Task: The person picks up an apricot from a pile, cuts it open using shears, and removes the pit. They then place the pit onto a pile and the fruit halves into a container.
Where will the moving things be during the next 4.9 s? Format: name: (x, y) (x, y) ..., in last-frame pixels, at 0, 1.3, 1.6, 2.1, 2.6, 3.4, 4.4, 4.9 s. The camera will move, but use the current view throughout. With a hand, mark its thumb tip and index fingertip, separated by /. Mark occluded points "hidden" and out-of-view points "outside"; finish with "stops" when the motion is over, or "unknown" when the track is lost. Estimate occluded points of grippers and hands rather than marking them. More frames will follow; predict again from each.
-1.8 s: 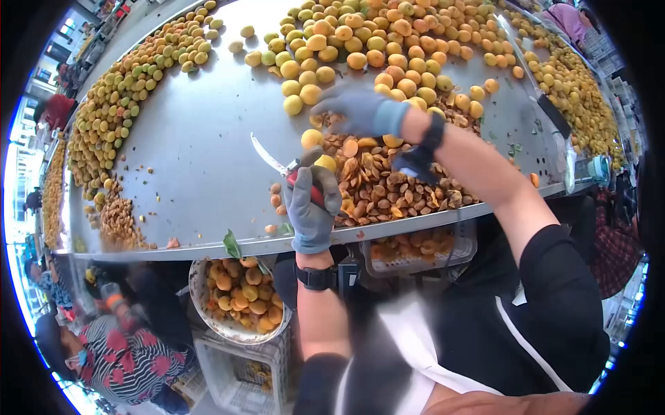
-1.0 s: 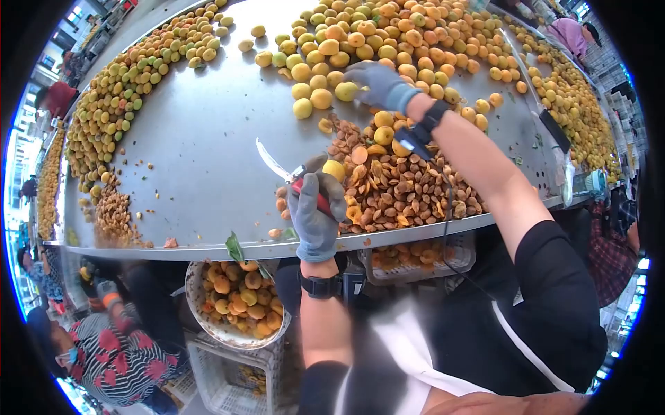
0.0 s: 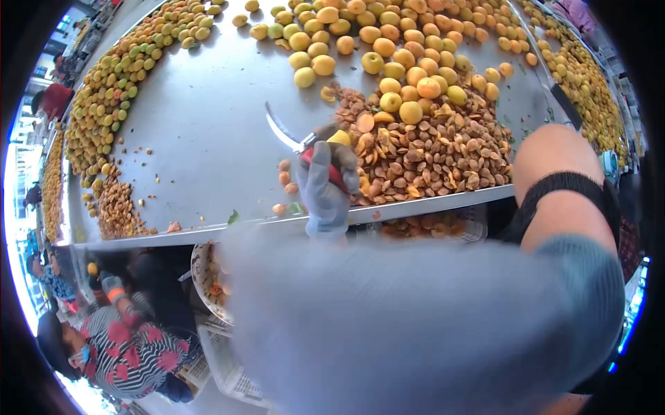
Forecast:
red-handled curved knife: (302, 149) (312, 152) (330, 146) (352, 144) (405, 168) (400, 166) (407, 167) (411, 168)
green apricot: hidden (307, 44) (353, 28) (499, 105) (549, 264) hidden hidden hidden
left hand: (321, 145)/(333, 129) (325, 144)/(335, 131) (346, 141)/(350, 125) (370, 140)/(380, 127) (421, 175)/(421, 166) (414, 174)/(409, 169) (421, 171)/(407, 178) (426, 174)/(410, 176)
right hand: (341, 293)/(317, 268) (317, 51)/(296, 42) (345, 18)/(335, 13) (512, 94)/(483, 88) (552, 261)/(551, 254) (532, 151)/(540, 146) (526, 148)/(528, 142) (527, 153)/(528, 148)

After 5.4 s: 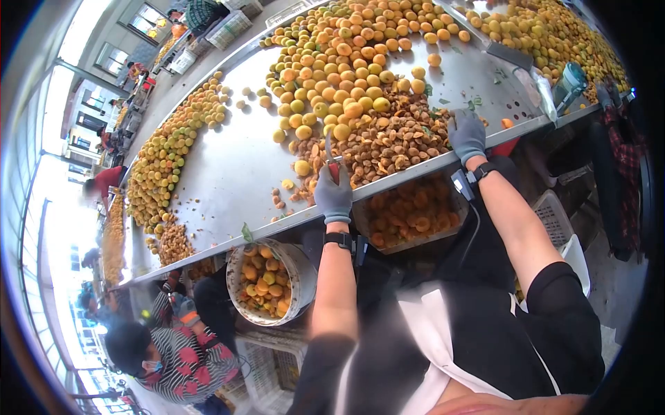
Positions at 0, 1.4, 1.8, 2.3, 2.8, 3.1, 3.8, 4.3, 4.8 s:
yellow-green apricot: hidden hidden hidden hidden hidden hidden (330, 107) (318, 109) (396, 112)
right hand: (452, 118)/(455, 114) (451, 121)/(455, 117) (450, 118)/(457, 118) (453, 117)/(458, 114) (360, 285)/(357, 267) (315, 329)/(322, 316) (334, 103)/(329, 96) (320, 112)/(315, 101) (400, 108)/(387, 103)

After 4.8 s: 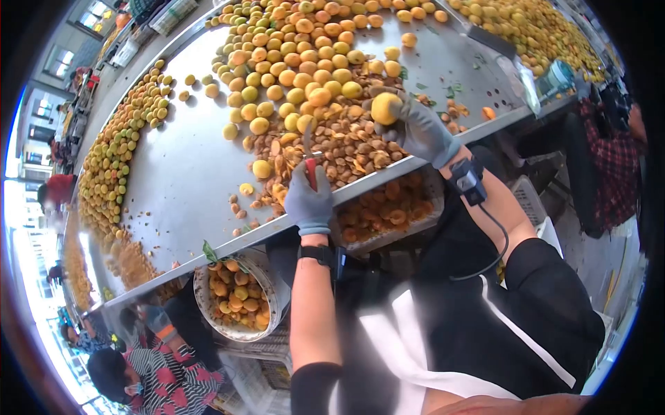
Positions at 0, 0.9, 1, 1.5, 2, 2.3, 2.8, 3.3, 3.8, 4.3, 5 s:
red-handled curved knife: (310, 161) (429, 239) (426, 240) (429, 253) (422, 257) (419, 261) (412, 263) (416, 235) (402, 240) (420, 267) (418, 276)
yellow-green apricot: (386, 108) (452, 236) (451, 241) (449, 244) (444, 254) (438, 260) (434, 263) (437, 242) (466, 221) (464, 253) (462, 263)
left hand: (321, 170)/(307, 165) (423, 252)/(420, 233) (417, 252)/(417, 232) (427, 283)/(427, 243) (427, 281)/(422, 262) (427, 283)/(420, 265) (416, 273)/(413, 262) (426, 258)/(415, 243) (424, 256)/(418, 245) (426, 274)/(421, 256) (422, 282)/(420, 270)
right hand: (394, 103)/(373, 95) (440, 256)/(442, 229) (439, 259)/(440, 235) (437, 257)/(436, 240) (433, 277)/(430, 247) (429, 284)/(427, 254) (426, 283)/(424, 261) (429, 261)/(425, 235) (487, 212)/(454, 209) (453, 276)/(457, 243) (456, 288)/(452, 253)

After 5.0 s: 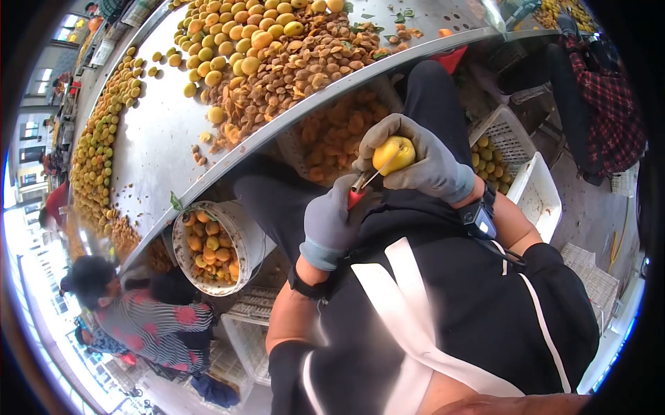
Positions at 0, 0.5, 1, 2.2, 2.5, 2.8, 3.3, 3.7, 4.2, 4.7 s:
red-handled curved knife: (359, 188) (357, 182) (358, 158) (351, 154) (353, 152) (351, 153) (351, 152) (347, 153) (348, 156) (338, 153)
yellow-green apricot: (394, 156) (384, 155) (374, 133) (366, 134) (366, 132) (366, 133) (361, 134) (358, 135) (361, 135) (361, 119)
left hand: (365, 196)/(358, 180) (362, 187)/(353, 170) (365, 175)/(353, 162) (352, 171)/(343, 162) (356, 168)/(344, 162) (354, 169)/(343, 162) (351, 170)/(340, 164) (348, 169)/(336, 163) (348, 169)/(338, 165) (354, 159)/(349, 146)
right hand: (390, 186)/(376, 142) (375, 183)/(365, 147) (377, 141)/(361, 114) (377, 130)/(360, 118) (378, 130)/(357, 121) (366, 135)/(356, 117) (372, 126)/(350, 123) (369, 120)/(345, 128) (363, 132)/(347, 123) (349, 138)/(351, 112)

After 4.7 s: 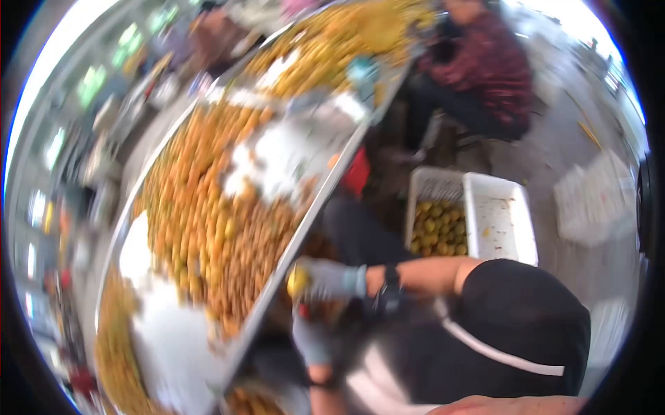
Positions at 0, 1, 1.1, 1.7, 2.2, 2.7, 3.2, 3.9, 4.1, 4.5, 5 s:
red-handled curved knife: (302, 306) (231, 273) (233, 275) (233, 284) stops
yellow-green apricot: (299, 280) (301, 244) (300, 245) (308, 287) (313, 292) (301, 297) (314, 303) (302, 300) (302, 296) (314, 297) (299, 283)
left hand: (314, 305)/(308, 298) (239, 283)/(214, 278) (244, 282)/(209, 275) (327, 292)/(289, 277) (312, 295)/(293, 286) (321, 294)/(290, 296) (339, 311)/(293, 292) (321, 297)/(286, 298) (314, 296)/(293, 292) (335, 301)/(291, 290) (313, 281)/(291, 272)
right hand: (298, 297)/(291, 279) (298, 224)/(296, 242) (296, 226)/(294, 244) (291, 266)/(290, 273) (292, 273)/(280, 283) (288, 298)/(271, 288) (290, 283)/(274, 288) (289, 287)/(276, 283) (292, 275)/(284, 279) (297, 275)/(284, 280) (292, 262)/(284, 262)

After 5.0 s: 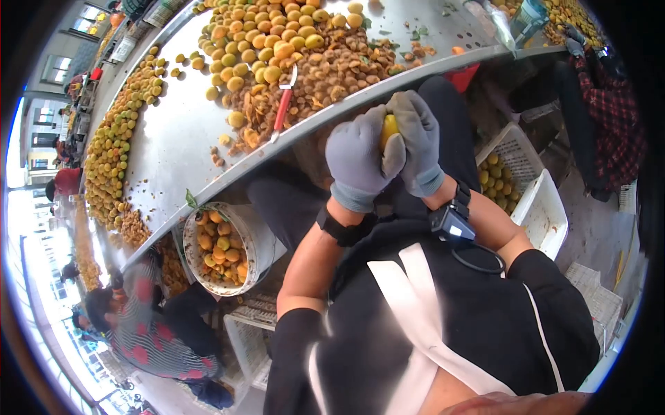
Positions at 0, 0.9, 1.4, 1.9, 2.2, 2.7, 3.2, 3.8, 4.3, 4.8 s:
red-handled curved knife: (286, 99) (287, 93) (257, 96) (247, 99) (319, 121) (361, 152) (366, 150) (373, 158) (369, 171) (366, 174)
large orange apricot: (283, 49) (283, 49) (276, 47) (282, 43) (330, 96) (379, 130) (389, 138) (402, 134) (398, 144) (392, 146)
left hand: (409, 138)/(386, 112) (292, 115)/(270, 101) (266, 115)/(259, 111) (255, 115)/(261, 100) (314, 149)/(329, 138) (370, 173)/(357, 149) (368, 166)/(329, 132) (365, 171)/(368, 172) (376, 190)/(362, 172) (371, 187)/(358, 177)
right hand: (400, 101)/(387, 96) (496, 132)/(497, 129) (288, 50)/(280, 37) (286, 44)/(278, 34) (337, 93)/(314, 78) (381, 143)/(364, 119) (392, 138)/(380, 122) (412, 139)/(389, 114) (397, 155)/(386, 126) (389, 158)/(381, 126)

